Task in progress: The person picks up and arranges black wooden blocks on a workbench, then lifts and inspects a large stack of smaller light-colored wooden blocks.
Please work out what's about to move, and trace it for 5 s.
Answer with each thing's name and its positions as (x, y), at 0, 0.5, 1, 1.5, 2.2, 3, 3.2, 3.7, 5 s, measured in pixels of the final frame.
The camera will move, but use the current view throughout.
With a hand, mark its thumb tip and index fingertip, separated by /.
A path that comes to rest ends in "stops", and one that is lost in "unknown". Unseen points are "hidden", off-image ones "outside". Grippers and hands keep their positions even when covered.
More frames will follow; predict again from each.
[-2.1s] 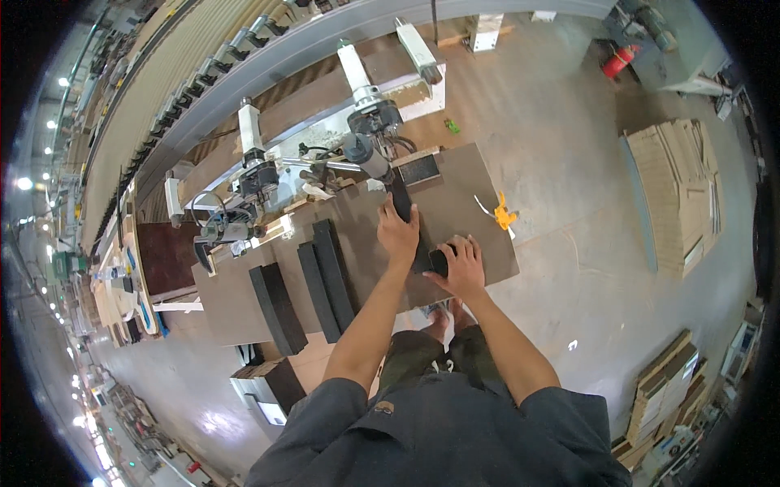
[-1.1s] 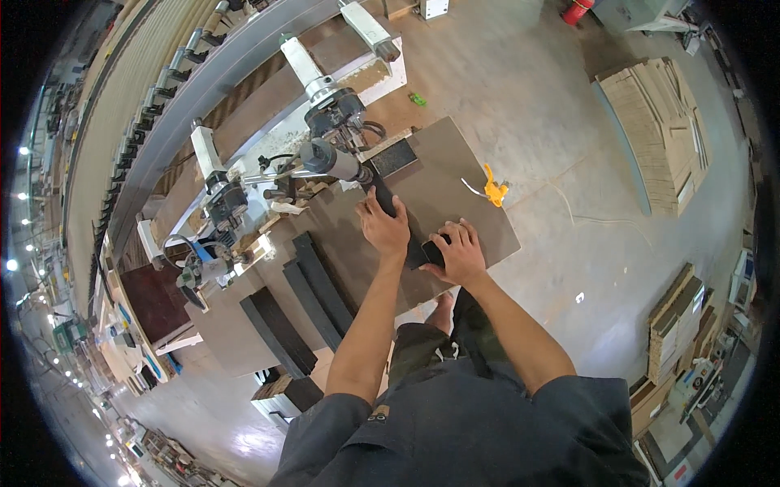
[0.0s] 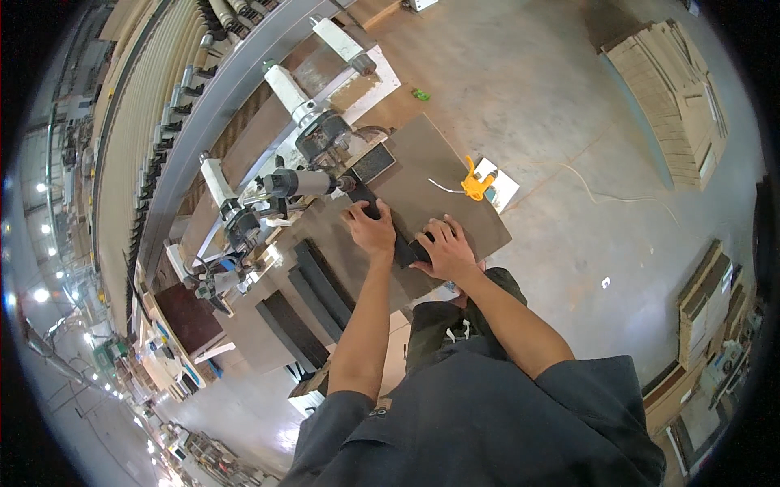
long black wooden block: (383, 223) (383, 224) (377, 228) (328, 294) stops
long black wooden block: (286, 334) (286, 334) (286, 334) (286, 334) (284, 332) (386, 224) (387, 218) stops
left hand: (378, 200)/(363, 204) (385, 205)/(373, 209) (387, 211)/(376, 216) (343, 283)/(329, 285) (291, 327)/(275, 333) (392, 206)/(361, 203) (388, 199)/(357, 198) (390, 200)/(358, 200) (389, 193)/(359, 194)
right hand: (413, 265)/(418, 234) (415, 270)/(421, 232) (424, 253)/(426, 227) (425, 249)/(427, 223) (424, 248)/(430, 223) (418, 271)/(425, 229) (417, 266)/(426, 231) (418, 264)/(427, 233) (418, 258)/(428, 227)

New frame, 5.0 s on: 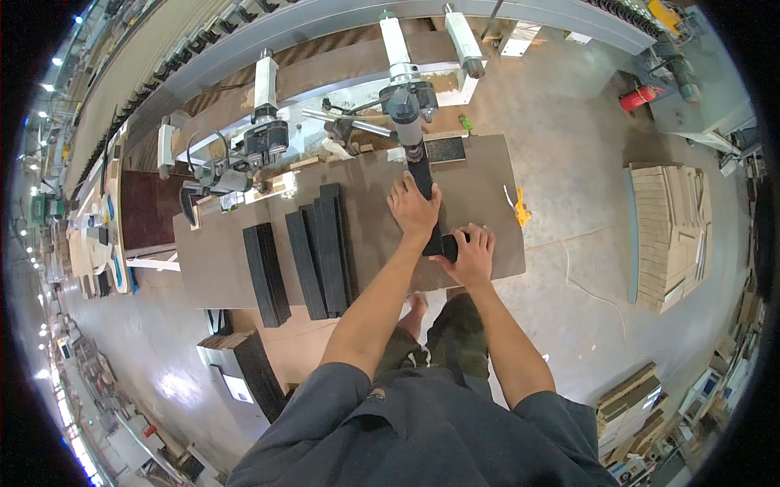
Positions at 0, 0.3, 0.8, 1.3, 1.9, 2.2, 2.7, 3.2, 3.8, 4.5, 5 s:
long black wooden block: (427, 205) (423, 203) (420, 201) (395, 225) (383, 209) (411, 208) (412, 210) (414, 206) (417, 201) (421, 198) (428, 205)
left hand: (436, 185)/(406, 171) (432, 185)/(404, 172) (432, 190)/(402, 178) (407, 232)/(393, 201) (395, 218)/(382, 183) (424, 212)/(410, 181) (427, 199)/(416, 179) (424, 201)/(416, 179) (428, 198)/(420, 174) (432, 202)/(424, 177) (437, 203)/(426, 178)
right hand: (433, 256)/(455, 232) (437, 250)/(454, 230) (452, 239)/(456, 227) (451, 239)/(454, 229) (430, 254)/(451, 230) (424, 267)/(449, 232) (424, 263)/(447, 238) (424, 261)/(448, 235) (426, 259)/(451, 231) (434, 252)/(454, 232) (455, 236)/(459, 230)

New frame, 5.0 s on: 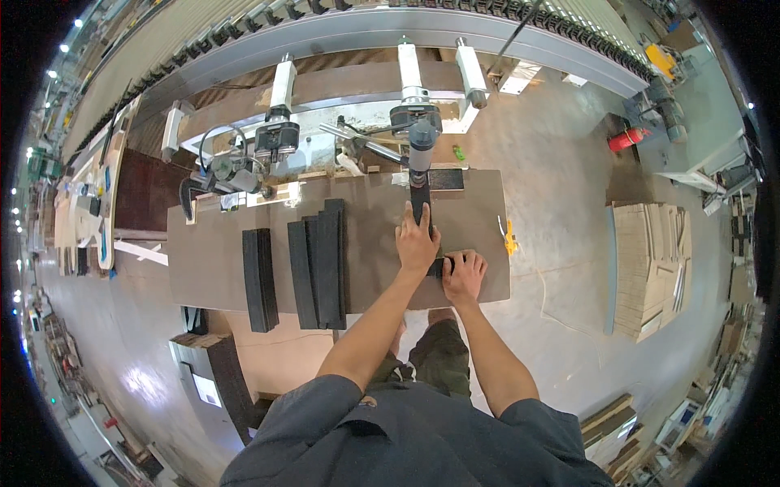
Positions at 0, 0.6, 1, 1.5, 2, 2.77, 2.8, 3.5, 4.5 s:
long black wooden block: (422, 229) (342, 266) (337, 264) (337, 264) (338, 262) (331, 259) stops
long black wooden block: (256, 280) (256, 280) (256, 280) (256, 280) (256, 280) (359, 255) (378, 254) (418, 226) (422, 225)
left hand: (432, 227)/(425, 202) (360, 281)/(347, 253) (310, 282)/(291, 258) (283, 251)/(297, 256) (307, 255)/(308, 254) (359, 255)/(338, 250) (385, 254)/(364, 248) (426, 219)/(403, 190) (432, 212)/(414, 191)
right hand: (445, 260)/(450, 255) (446, 259)/(451, 254) (446, 259)/(453, 254) (437, 249)/(449, 238) (339, 260)/(349, 250) (420, 280)/(444, 247) (418, 283)/(441, 249) (416, 280)/(442, 254) (423, 273)/(450, 251)

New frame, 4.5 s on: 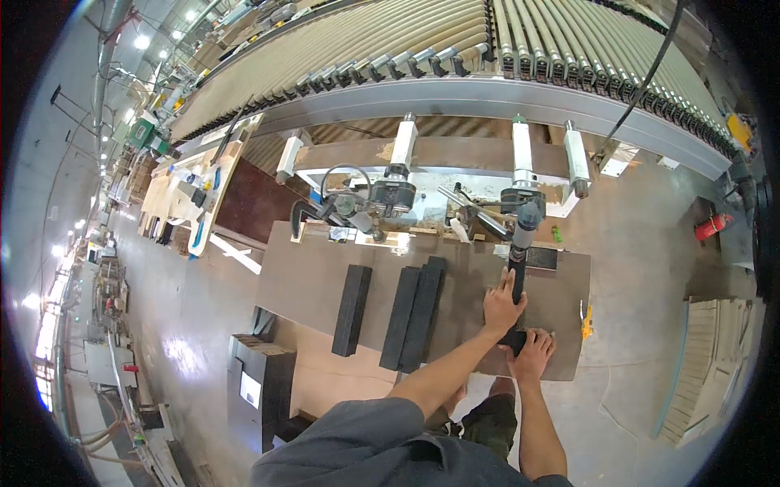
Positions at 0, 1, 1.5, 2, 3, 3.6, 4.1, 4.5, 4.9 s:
long black wooden block: (512, 301) (512, 300) (510, 301) (496, 315) (499, 305) (505, 299) (496, 302) (505, 294) (503, 289)
left hand: (523, 290)/(511, 267) (520, 295)/(508, 271) (520, 296)/(506, 270) (497, 325)/(486, 285) (507, 312)/(499, 276) (512, 298)/(506, 273) (504, 293)/(498, 271) (510, 287)/(505, 266) (510, 280)/(505, 259)
right hand: (501, 345)/(530, 330) (496, 349)/(525, 334) (496, 349)/(524, 333) (518, 339)/(529, 328) (498, 347)/(528, 329) (491, 351)/(517, 333) (485, 347)/(508, 329) (492, 342)/(517, 324) (492, 336)/(516, 318)

